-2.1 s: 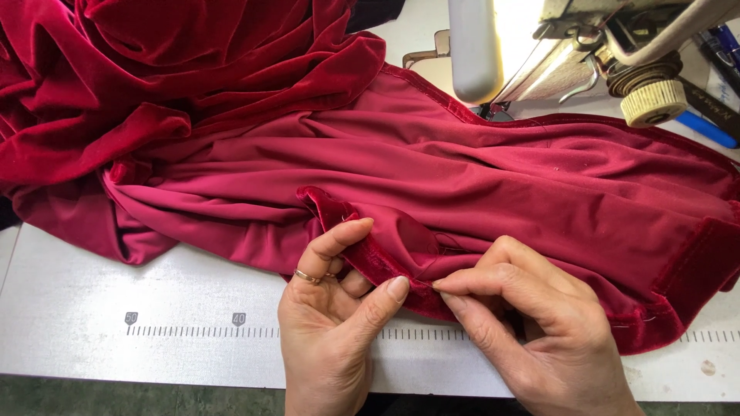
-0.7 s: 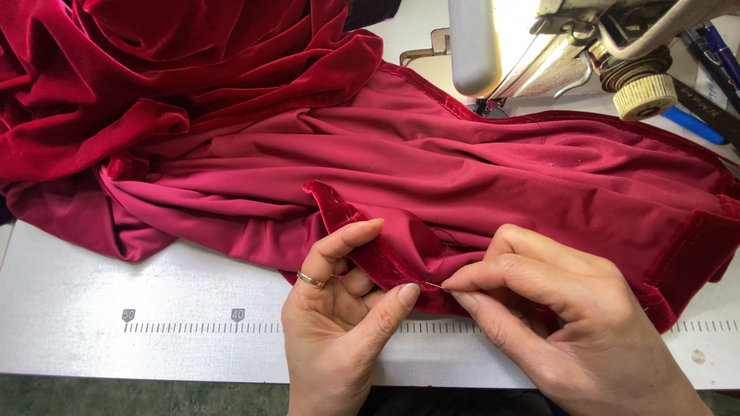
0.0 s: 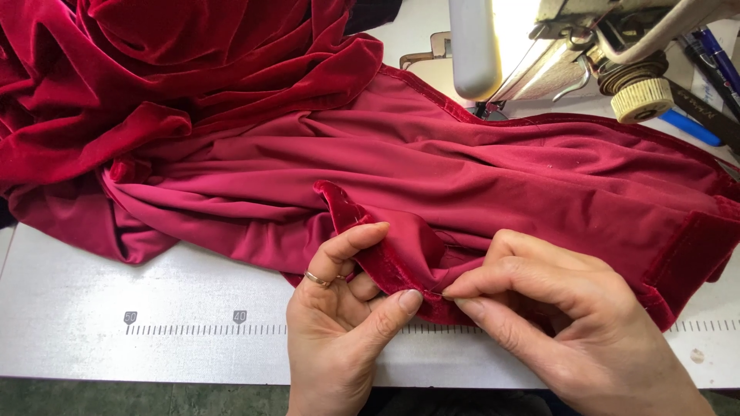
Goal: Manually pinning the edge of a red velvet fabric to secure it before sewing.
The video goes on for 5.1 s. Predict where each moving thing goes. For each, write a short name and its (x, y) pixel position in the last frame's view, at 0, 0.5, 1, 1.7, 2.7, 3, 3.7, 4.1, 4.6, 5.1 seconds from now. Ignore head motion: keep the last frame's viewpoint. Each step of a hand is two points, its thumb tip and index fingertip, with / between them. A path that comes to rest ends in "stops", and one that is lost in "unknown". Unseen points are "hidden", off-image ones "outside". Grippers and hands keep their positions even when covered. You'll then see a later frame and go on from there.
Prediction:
left hand: (417, 299)/(380, 232) (418, 299)/(382, 235) (420, 301)/(382, 236) (419, 300)/(384, 233) (423, 310)/(385, 236) (423, 308)/(385, 236) (421, 306)/(380, 237) (426, 310)/(382, 240) (430, 309)/(381, 240) (428, 307)/(375, 248)
right hand: (464, 308)/(444, 299) (468, 307)/(445, 297) (462, 308)/(446, 299) (469, 311)/(446, 301) (462, 312)/(448, 309) (462, 310)/(450, 314) (451, 311)/(448, 317) (457, 315)/(450, 314) (455, 313)/(455, 317) (444, 317)/(456, 319)

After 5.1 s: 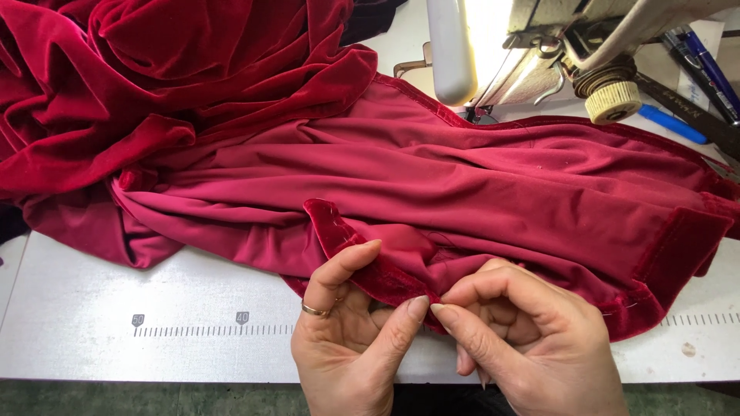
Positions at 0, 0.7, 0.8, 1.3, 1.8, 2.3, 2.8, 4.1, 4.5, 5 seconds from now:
sewing needle with thread: (434, 304) (437, 303) (432, 307) (434, 302) (432, 298) (431, 296) (431, 300) (451, 302) stops
left hand: (422, 306)/(370, 250) (410, 293)/(373, 243) (412, 293)/(372, 243) (409, 293)/(371, 242) (407, 293)/(370, 242) (406, 294)/(372, 242) (406, 293)/(377, 241) (422, 302)/(389, 246) (429, 304)/(398, 251) (427, 307)/(393, 248)
right hand: (437, 316)/(449, 318) (439, 318)/(445, 319) (432, 318)/(444, 323) (435, 315)/(443, 316) (438, 314)/(437, 311) (437, 314)/(438, 305) (437, 315)/(438, 307) (462, 315)/(462, 312) (462, 315)/(463, 321) (466, 321)/(463, 321)

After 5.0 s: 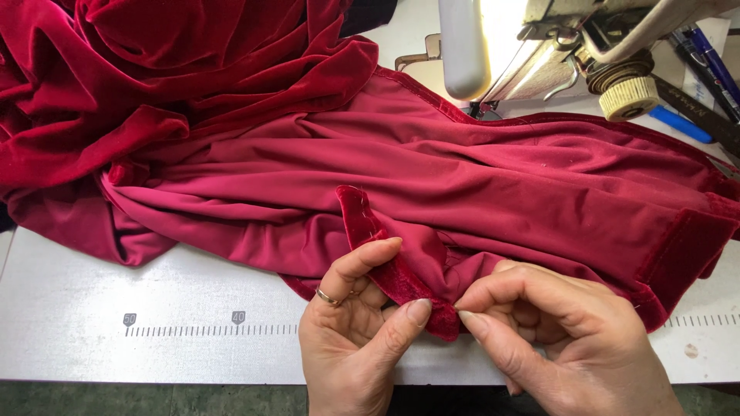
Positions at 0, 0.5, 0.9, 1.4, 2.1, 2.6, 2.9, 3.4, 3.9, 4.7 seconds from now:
sewing needle with thread: (453, 307) (451, 307) (448, 308) (450, 309) (449, 312) (447, 312) (444, 311) (445, 317) stops
right hand: (466, 322)/(463, 322) (463, 322)/(462, 321) (457, 324)/(460, 324) (460, 326)/(459, 325) (460, 326)/(459, 328) (456, 327)/(458, 327) (453, 328)/(455, 325) (459, 333)/(455, 329) (456, 329)/(455, 328) (449, 331)/(454, 328)

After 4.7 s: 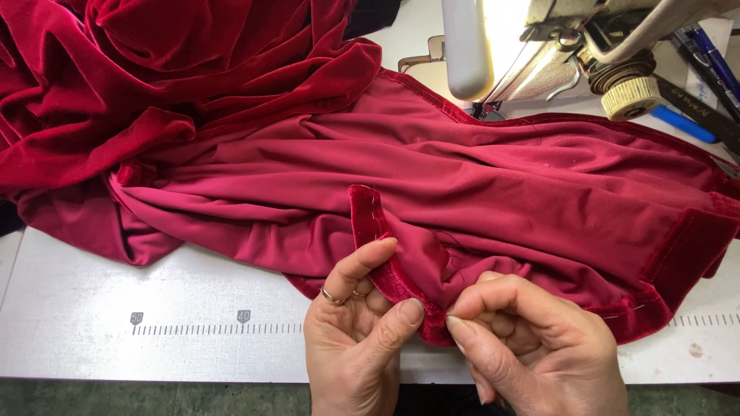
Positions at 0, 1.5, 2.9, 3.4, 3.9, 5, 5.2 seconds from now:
left hand: (419, 307)/(387, 245) (414, 300)/(382, 265) (418, 306)/(393, 257) (418, 305)/(393, 256) (418, 308)/(393, 258) (425, 313)/(400, 261) (427, 315)/(401, 259)

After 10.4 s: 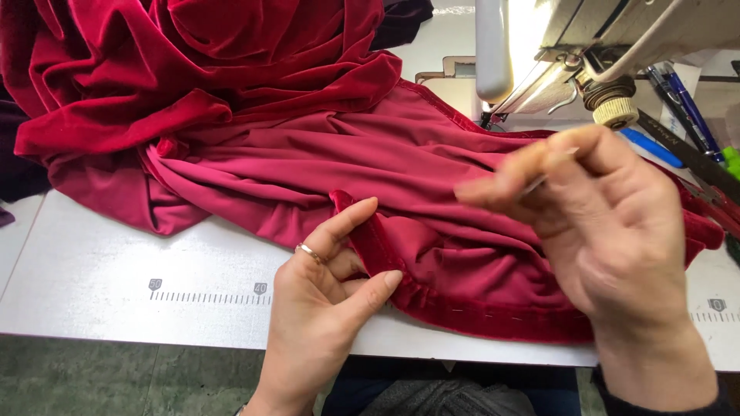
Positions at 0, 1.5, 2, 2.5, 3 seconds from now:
sewing needle with thread: (534, 185) (489, 191) (564, 180) (607, 169) (482, 269)
left hand: (398, 277)/(373, 203) (392, 265)/(362, 197) (377, 255)/(344, 193) (381, 257)/(358, 198) (386, 248)/(372, 210)
right hand: (554, 163)/(529, 169) (468, 211)/(474, 213) (523, 183)/(525, 190) (561, 192)/(563, 155) (461, 313)/(466, 307)

